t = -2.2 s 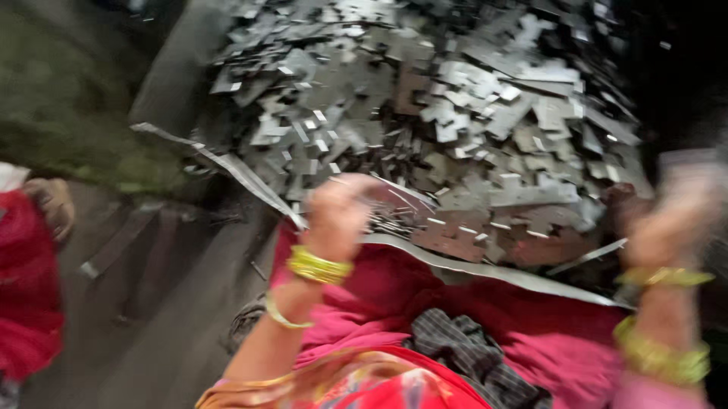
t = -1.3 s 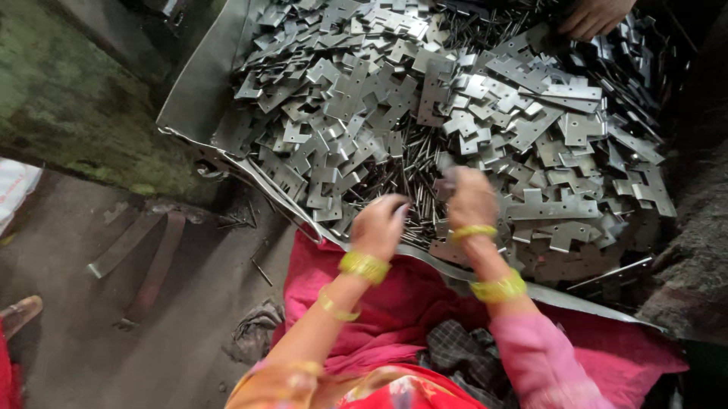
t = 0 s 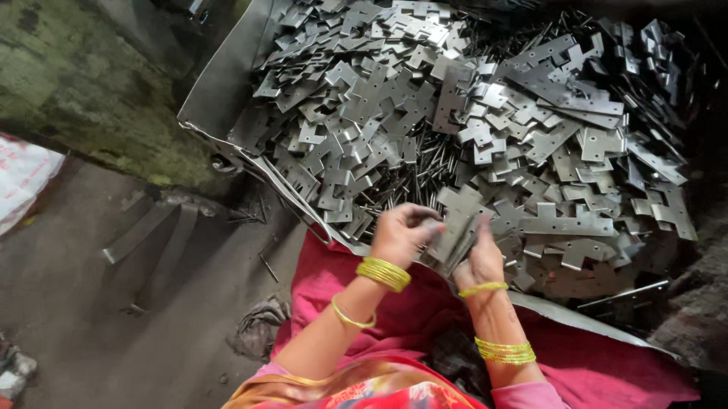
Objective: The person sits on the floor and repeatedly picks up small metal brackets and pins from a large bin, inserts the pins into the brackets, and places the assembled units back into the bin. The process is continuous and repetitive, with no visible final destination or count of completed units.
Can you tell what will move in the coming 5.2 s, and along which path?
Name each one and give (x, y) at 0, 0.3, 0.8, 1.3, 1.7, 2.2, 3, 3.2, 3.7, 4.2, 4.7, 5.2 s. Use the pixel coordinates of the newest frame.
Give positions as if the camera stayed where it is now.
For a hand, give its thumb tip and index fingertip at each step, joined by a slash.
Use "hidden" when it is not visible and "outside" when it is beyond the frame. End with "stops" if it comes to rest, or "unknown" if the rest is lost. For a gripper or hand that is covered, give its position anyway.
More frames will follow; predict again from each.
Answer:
steel hinge leaf: (464, 236) (465, 229) (486, 251) outside hidden hidden hidden hidden hidden hidden hidden hidden
steel hinge pin: (460, 241) (451, 228) hidden hidden hidden hidden hidden hidden hidden hidden hidden hidden
steel hinge leaf: (453, 218) (455, 228) (489, 246) outside hidden hidden hidden hidden hidden hidden hidden hidden
steel hinge leaf: hidden hidden hidden hidden (452, 228) (422, 194) (549, 262) (484, 253) (506, 245) (416, 244) (696, 243) hidden
steel hinge pin: hidden hidden hidden hidden hidden hidden (537, 251) (470, 252) hidden hidden hidden hidden
steel hinge leaf: hidden hidden hidden hidden hidden hidden (416, 199) (404, 206) (501, 240) (413, 241) (694, 236) hidden
steel hinge leaf: hidden hidden hidden hidden hidden hidden hidden hidden hidden hidden (356, 147) (472, 235)
left hand: (439, 228)/(434, 215) (450, 248)/(439, 229) (422, 188)/(423, 183) (402, 155)/(402, 156) (420, 233)/(408, 234) (375, 260)/(376, 257) (415, 202)/(409, 191) (399, 214)/(399, 203) (510, 213)/(508, 201) (408, 251)/(409, 241) (362, 174)/(361, 174) (432, 236)/(435, 226)
right hand: (482, 217)/(460, 211) (460, 225)/(454, 212) (508, 257)/(511, 248) outside (455, 243)/(436, 226) (437, 204)/(439, 204) (560, 243)/(541, 229) (483, 237)/(477, 227) (540, 228)/(513, 212) (442, 227)/(471, 197) (680, 258)/(714, 262) (676, 230)/(700, 226)

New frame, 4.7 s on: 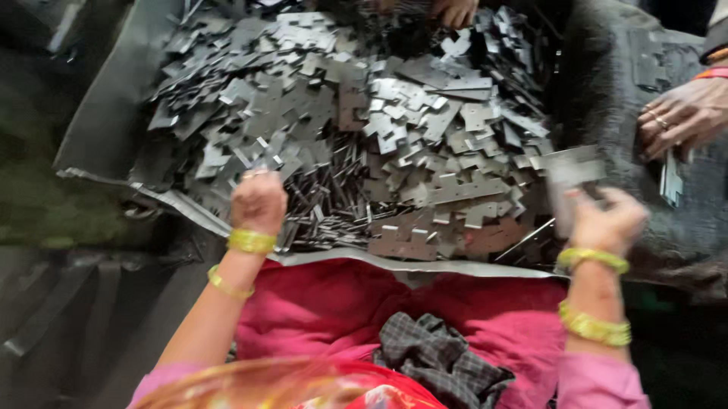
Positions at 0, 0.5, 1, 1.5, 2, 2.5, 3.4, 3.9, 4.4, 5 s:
steel hinge leaf: (264, 157) (394, 217) (359, 200) (353, 214) (501, 185) (417, 219) (368, 244) (645, 174) hidden hidden
steel hinge pin: hidden hidden hidden hidden (476, 185) (406, 222) (371, 232) hidden hidden hidden
steel hinge leaf: hidden hidden hidden hidden (404, 235) (335, 191) (366, 239) (643, 168) hidden hidden
left hand: (276, 182)/(276, 183) (358, 226)/(359, 216) (303, 254)/(300, 244) (326, 228)/(329, 220) (391, 231)/(378, 222) (327, 194)/(319, 182) (357, 242)/(361, 230) (295, 155)/(296, 158) (351, 153)/(347, 141) (345, 187)/(342, 176)
right hand: (566, 197)/(591, 194) (557, 174)/(573, 167) (367, 204)/(365, 202) (368, 219)/(364, 214) (505, 161)/(500, 160) (412, 203)/(403, 201) (388, 247)/(387, 228) (640, 196)/(677, 191) (528, 179)/(539, 167) (413, 213)/(406, 207)

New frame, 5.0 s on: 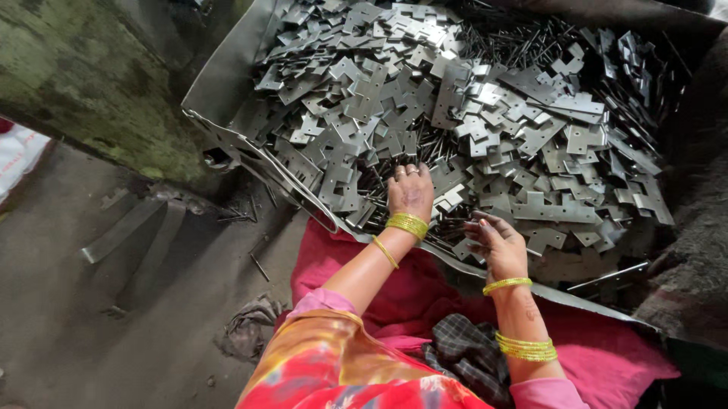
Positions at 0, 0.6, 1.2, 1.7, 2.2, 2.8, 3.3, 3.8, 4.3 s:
steel hinge leaf: hidden (489, 195) (492, 221) (627, 193) (511, 236) (474, 237) (467, 243) (537, 248) outside
steel hinge pin: hidden hidden hidden (547, 196) (502, 235) hidden hidden hidden hidden
steel hinge leaf: hidden hidden hidden hidden (469, 200) (468, 234) (465, 237) (540, 243) outside
left hand: (420, 183)/(419, 171) (458, 210)/(444, 197) (401, 175)/(391, 168) (473, 247)/(471, 236) (431, 209)/(428, 209) (453, 236)/(455, 222) (451, 260)/(451, 248) (410, 171)/(413, 182) (403, 149)/(402, 137)
right hand: (483, 223)/(477, 216) (507, 192)/(499, 179) (483, 220)/(483, 219) (582, 203)/(590, 198) (513, 221)/(511, 210) (499, 217)/(475, 211) (466, 229)/(475, 212) (545, 257)/(552, 247) (715, 218)/outside

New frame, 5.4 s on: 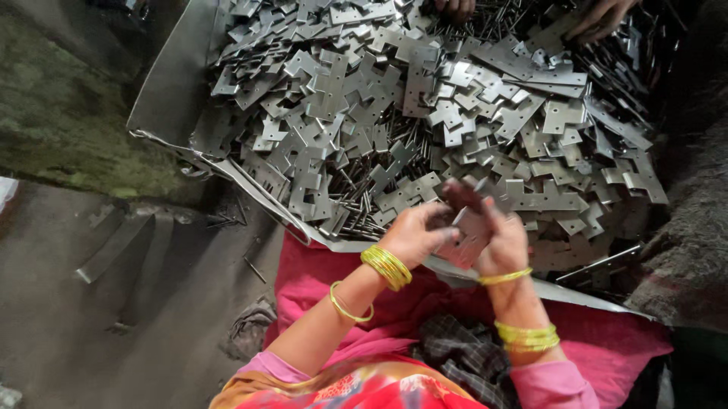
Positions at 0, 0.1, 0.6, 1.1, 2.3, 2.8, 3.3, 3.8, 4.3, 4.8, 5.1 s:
steel hinge leaf: (469, 227) (500, 180) (461, 215) (522, 219) (452, 238) hidden hidden hidden hidden hidden hidden
steel hinge leaf: hidden hidden hidden (401, 165) (448, 234) hidden hidden hidden hidden hidden hidden
steel hinge leaf: hidden hidden hidden hidden hidden hidden hidden (411, 220) (522, 208) (440, 185) (463, 190)
steel hinge leaf: hidden hidden hidden hidden hidden hidden hidden hidden (415, 207) (337, 197) (365, 204)
left hand: (448, 230)/(451, 211) (421, 202)/(419, 188) (418, 198)/(418, 189) (398, 166)/(395, 160) (439, 239)/(445, 225) (387, 187)/(390, 172) (333, 147)/(328, 140) (403, 182)/(404, 162) (402, 205)/(399, 191) (324, 199)/(321, 184) (347, 203)/(344, 187)
right hand: (483, 205)/(476, 186) (480, 197)/(480, 183) (476, 225)/(480, 219) (536, 185)/(526, 188) (470, 231)/(489, 201) unknown

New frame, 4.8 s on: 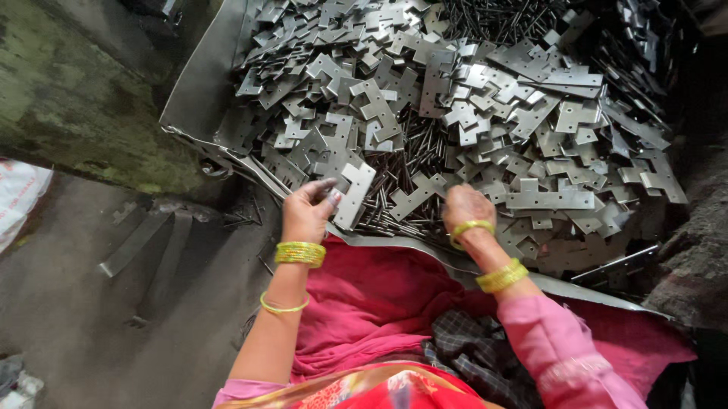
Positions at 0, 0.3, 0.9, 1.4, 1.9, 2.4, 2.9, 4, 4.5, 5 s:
steel hinge leaf: (453, 184) (476, 189) (540, 202) (487, 227) (451, 249) (674, 229) hidden hidden hidden hidden
steel hinge leaf: (353, 193) (380, 200) (440, 193) (480, 227) (448, 242) (672, 222) hidden hidden hidden hidden
steel hinge pin: hidden hidden (541, 201) (476, 208) (451, 234) hidden hidden hidden hidden hidden
steel hinge leaf: hidden hidden hidden hidden hidden (360, 156) (442, 191) (508, 192) (485, 228) (453, 234)
steel hinge leaf: hidden hidden hidden hidden hidden hidden hidden hidden (382, 193) (448, 226)
left hand: (340, 194)/(337, 180) (362, 199)/(360, 183) (420, 195)/(420, 185) (461, 233)/(454, 218) (430, 237)/(435, 229) (352, 176)/(350, 160) (409, 174)/(404, 167) (412, 201)/(407, 195) (373, 188)/(370, 177) (463, 197)/(463, 173)
right hand: (452, 209)/(456, 209) (452, 213)/(459, 213) (564, 179)/(546, 179) (504, 206)/(479, 197) (462, 248)/(457, 225) (672, 252)/(688, 239) unknown

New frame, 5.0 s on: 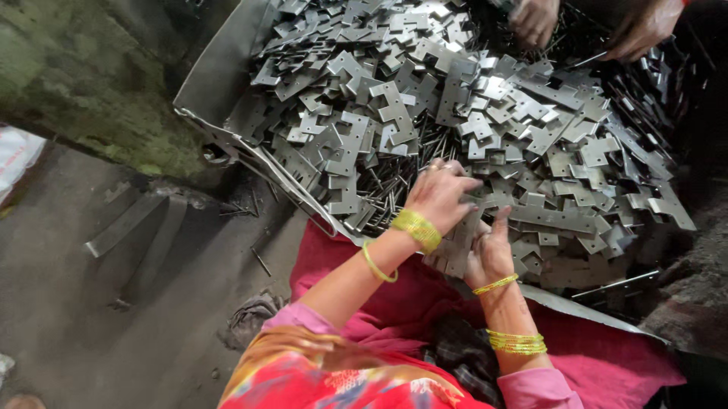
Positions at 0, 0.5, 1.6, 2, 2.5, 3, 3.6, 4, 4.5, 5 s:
steel hinge leaf: (461, 241) (421, 246) outside stops
steel hinge leaf: (457, 233) (419, 243) outside stops
steel hinge leaf: hidden hidden (444, 189) (547, 232) (552, 194) (571, 221) (516, 205) (466, 217) (638, 262) (546, 270)
steel hinge pin: hidden hidden hidden hidden hidden hidden hidden hidden (594, 241) (527, 271)
left hand: (474, 205)/(476, 181) (408, 251)/(411, 243) (453, 196)/(447, 188) (440, 292)/(445, 284) (415, 282)/(412, 262) (441, 291)/(444, 272) (345, 298)/(348, 281) (289, 304)/(293, 288) (477, 214)/(487, 204) (504, 210)/(500, 199)
right hand: (501, 206)/(457, 203) (443, 231)/(456, 200) outside/(706, 194) (574, 217)/(553, 202) (571, 175)/(554, 166) (577, 206)/(563, 195) (507, 216)/(504, 210) (461, 220)/(465, 220) (642, 254)/(629, 239) (556, 256)/(541, 245)

